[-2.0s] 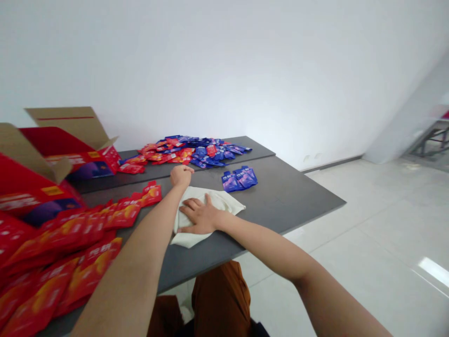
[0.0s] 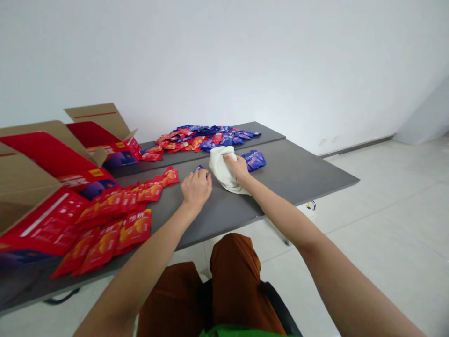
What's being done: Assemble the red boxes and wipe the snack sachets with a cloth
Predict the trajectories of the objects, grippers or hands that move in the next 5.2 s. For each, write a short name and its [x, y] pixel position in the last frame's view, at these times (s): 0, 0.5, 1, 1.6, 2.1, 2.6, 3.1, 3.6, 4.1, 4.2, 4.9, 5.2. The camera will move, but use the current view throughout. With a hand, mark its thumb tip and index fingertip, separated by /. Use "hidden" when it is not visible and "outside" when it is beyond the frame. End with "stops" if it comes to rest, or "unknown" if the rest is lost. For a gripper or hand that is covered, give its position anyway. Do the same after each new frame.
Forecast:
white cloth: [227, 169] [216, 174] [220, 178] [216, 188] [216, 185] [215, 180] [213, 174] [229, 157] [214, 166] [202, 183] [209, 183] [205, 187]
blue snack sachet: [201, 169] [205, 189] [208, 191] [212, 199] [212, 196] [211, 194] [213, 188] [211, 174] [201, 182] hidden hidden hidden
left hand: [209, 176]/[206, 175] [202, 187]/[206, 177] [209, 196]/[199, 167] [207, 198]/[190, 165] [207, 198]/[190, 165] [209, 197]/[195, 167] [205, 192]/[209, 182] [203, 180]/[206, 186] [196, 179]/[199, 176] [199, 178]/[203, 177] unknown
right hand: [225, 154]/[225, 161] [210, 186]/[216, 164] [206, 181]/[213, 169] [210, 195]/[206, 183] [208, 192]/[204, 186] unknown

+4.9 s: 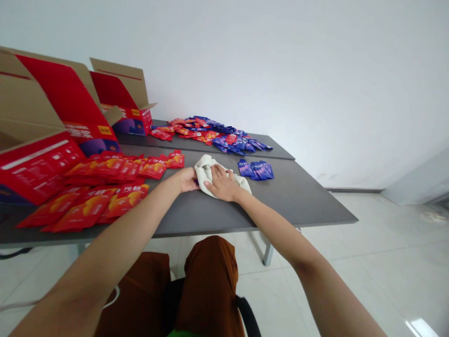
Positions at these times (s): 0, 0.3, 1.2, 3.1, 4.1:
white cloth: [216, 178] [211, 180] [215, 178] [214, 200] [214, 200]

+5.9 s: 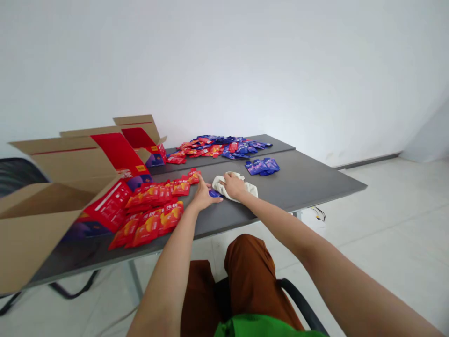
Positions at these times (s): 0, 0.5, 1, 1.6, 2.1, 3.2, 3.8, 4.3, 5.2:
white cloth: [233, 186] [227, 189] [227, 182] [228, 183] [224, 190] [225, 175] [221, 186] [229, 177] [222, 180]
right hand: [219, 182]/[222, 179] [210, 191]/[213, 185] [212, 180]/[218, 176] [209, 183]/[219, 176] [210, 197]/[210, 187] [214, 167]/[221, 161] [207, 176]/[214, 170] [212, 173]/[220, 169] [207, 176]/[214, 170]

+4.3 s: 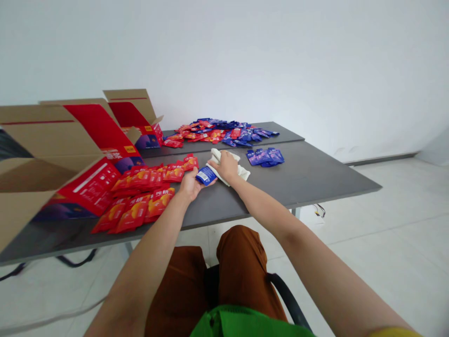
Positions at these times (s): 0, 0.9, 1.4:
white cloth: [227, 167] [219, 169] [215, 176]
right hand: [209, 161]/[218, 156] [203, 164]/[211, 157] [200, 169]/[208, 163]

